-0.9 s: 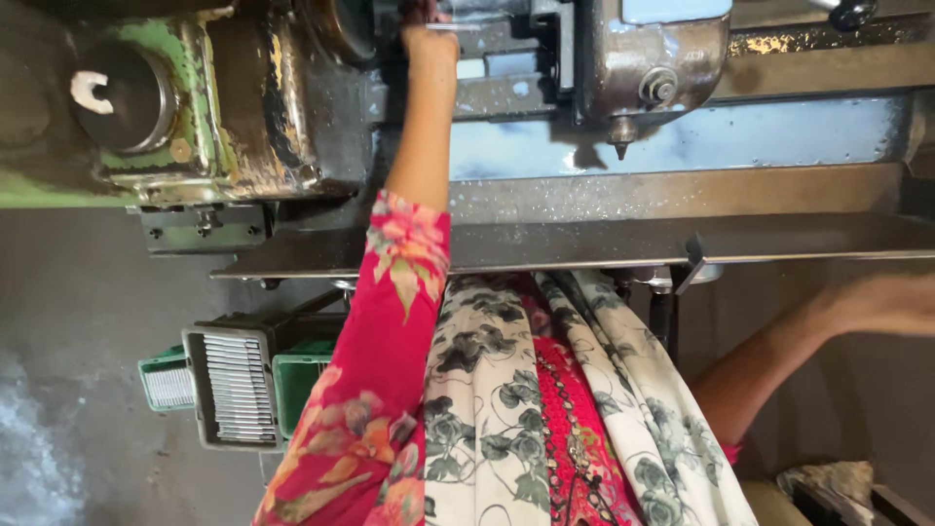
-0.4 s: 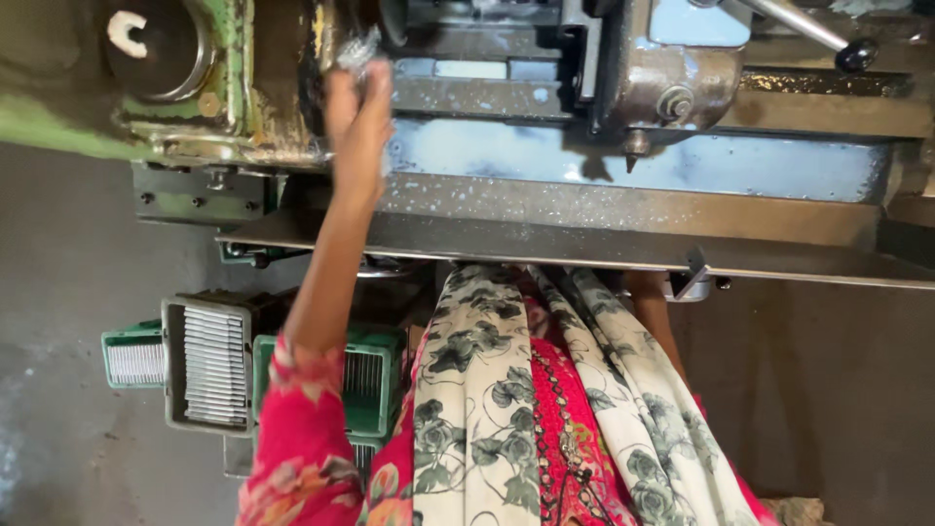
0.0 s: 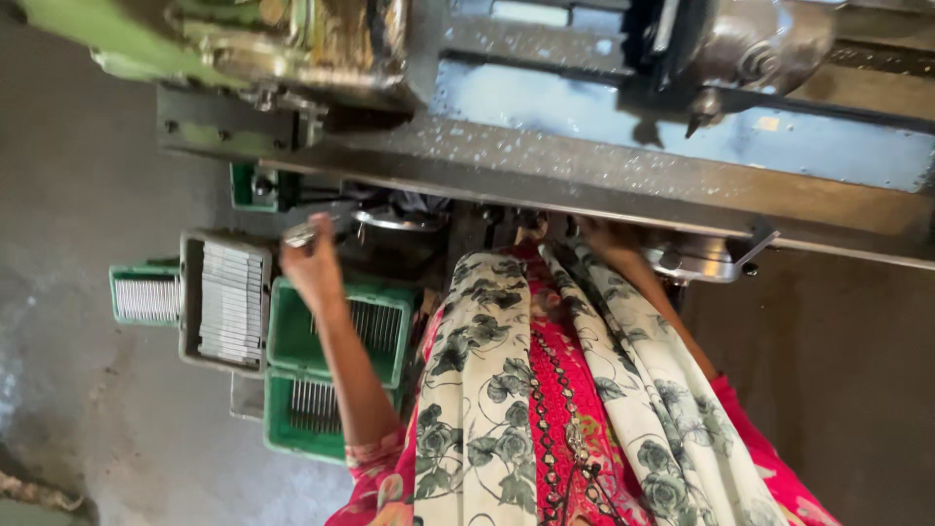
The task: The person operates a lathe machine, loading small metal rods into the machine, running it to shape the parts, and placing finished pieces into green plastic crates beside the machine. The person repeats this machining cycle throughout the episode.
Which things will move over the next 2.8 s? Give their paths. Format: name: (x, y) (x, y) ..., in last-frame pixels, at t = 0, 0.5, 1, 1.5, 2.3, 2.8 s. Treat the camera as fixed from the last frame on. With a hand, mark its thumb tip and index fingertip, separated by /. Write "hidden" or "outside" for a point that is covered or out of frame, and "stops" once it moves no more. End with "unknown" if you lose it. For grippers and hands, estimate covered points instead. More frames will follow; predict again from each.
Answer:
shiny metal rod: (301, 238) (401, 223) (376, 267) (379, 287) (389, 298) (394, 299)
round metal clamp collar: (298, 235) (401, 221) (424, 292) (414, 313) (429, 326) (393, 299)
small metal key wrench: hidden (442, 206) (457, 261) hidden hidden (429, 282)
left hand: (321, 218)/(319, 226) (423, 199)/(414, 225) (440, 268)/(410, 283) (429, 283)/(408, 306) (437, 294)/(423, 316) (409, 272)/(403, 298)
right hand: (569, 214)/(573, 212) (462, 192)/(449, 208) (459, 249)/(468, 268) (443, 266)/(455, 291) (449, 279)/(444, 301) (440, 278)/(436, 292)

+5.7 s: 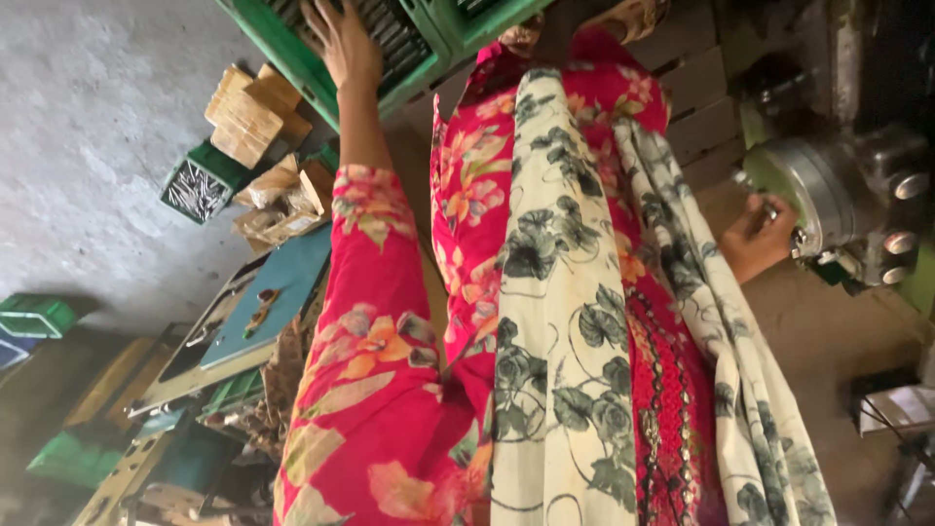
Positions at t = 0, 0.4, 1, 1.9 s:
shiny metal rod: hidden hidden outside (677, 49)
round metal clamp collar: (742, 178) (734, 150) (722, 28) (649, 110)
small metal key wrench: (768, 209) (759, 174) (739, 61) hidden
right hand: (756, 195)/(765, 197) (750, 169)/(759, 167) (728, 65)/(734, 65) (629, 112)/(625, 129)

